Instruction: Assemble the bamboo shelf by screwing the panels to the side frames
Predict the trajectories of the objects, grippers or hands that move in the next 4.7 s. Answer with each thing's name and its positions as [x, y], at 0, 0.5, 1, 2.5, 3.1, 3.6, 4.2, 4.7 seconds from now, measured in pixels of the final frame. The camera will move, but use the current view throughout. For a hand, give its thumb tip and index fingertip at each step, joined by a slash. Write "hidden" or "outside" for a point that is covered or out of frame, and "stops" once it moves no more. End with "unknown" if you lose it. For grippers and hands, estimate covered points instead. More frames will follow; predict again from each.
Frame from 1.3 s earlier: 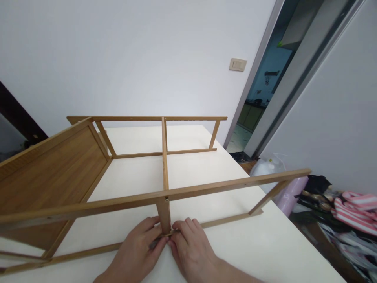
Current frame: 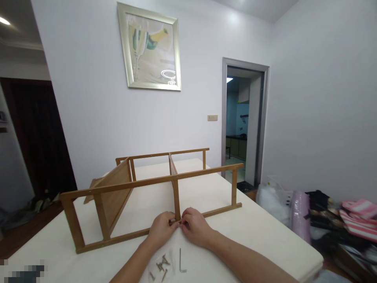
silver hex key: [180, 262] [180, 262] [180, 262] [181, 250] [189, 226] hidden hidden hidden
right hand: [185, 224]/[183, 226] [185, 226]/[185, 220] [185, 225]/[184, 220] [188, 258]/[186, 257] [194, 236]/[185, 234] [190, 234]/[187, 232] [190, 229]/[186, 229] [187, 228]/[185, 228]

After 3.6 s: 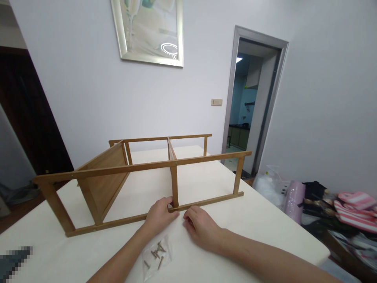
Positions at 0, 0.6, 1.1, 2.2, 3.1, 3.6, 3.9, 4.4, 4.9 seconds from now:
right hand: [188, 221]/[185, 219] [188, 217]/[185, 216] [186, 215]/[183, 215] [180, 209]/[181, 213] stops

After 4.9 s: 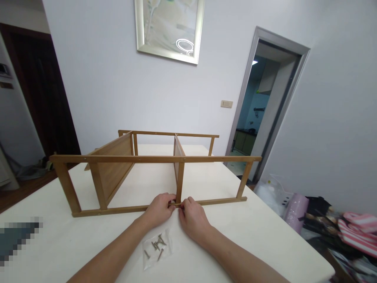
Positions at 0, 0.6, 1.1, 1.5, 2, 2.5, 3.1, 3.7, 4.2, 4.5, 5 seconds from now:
left hand: [172, 206]/[176, 207] [172, 206]/[176, 204] [169, 202]/[167, 205] [177, 205]/[172, 211] [173, 206]/[171, 212] [176, 204]/[171, 212] [175, 205]/[170, 211] [171, 205]/[171, 208] [174, 203]/[170, 210] [173, 205]/[171, 206] [174, 204]/[170, 209]
right hand: [183, 208]/[182, 208] [192, 199]/[189, 199] [189, 202]/[187, 204] [186, 203]/[186, 205] [185, 203]/[185, 206] [185, 202]/[184, 203] stops

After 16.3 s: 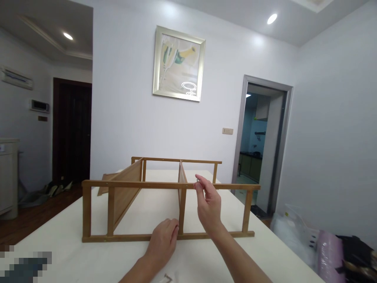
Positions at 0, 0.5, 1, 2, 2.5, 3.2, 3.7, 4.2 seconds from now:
silver hex key: [197, 182] [192, 188] [188, 190] [187, 192] [186, 192] [186, 190] [187, 190] [188, 193]
left hand: [174, 225]/[178, 230] [176, 235]/[181, 239] stops
right hand: [198, 183]/[196, 175] [196, 191]/[190, 187] [192, 195]/[186, 190] [189, 198]/[184, 198] [187, 198]/[182, 194] [188, 193]/[186, 197] [187, 190]/[188, 198] [191, 192]/[190, 193]

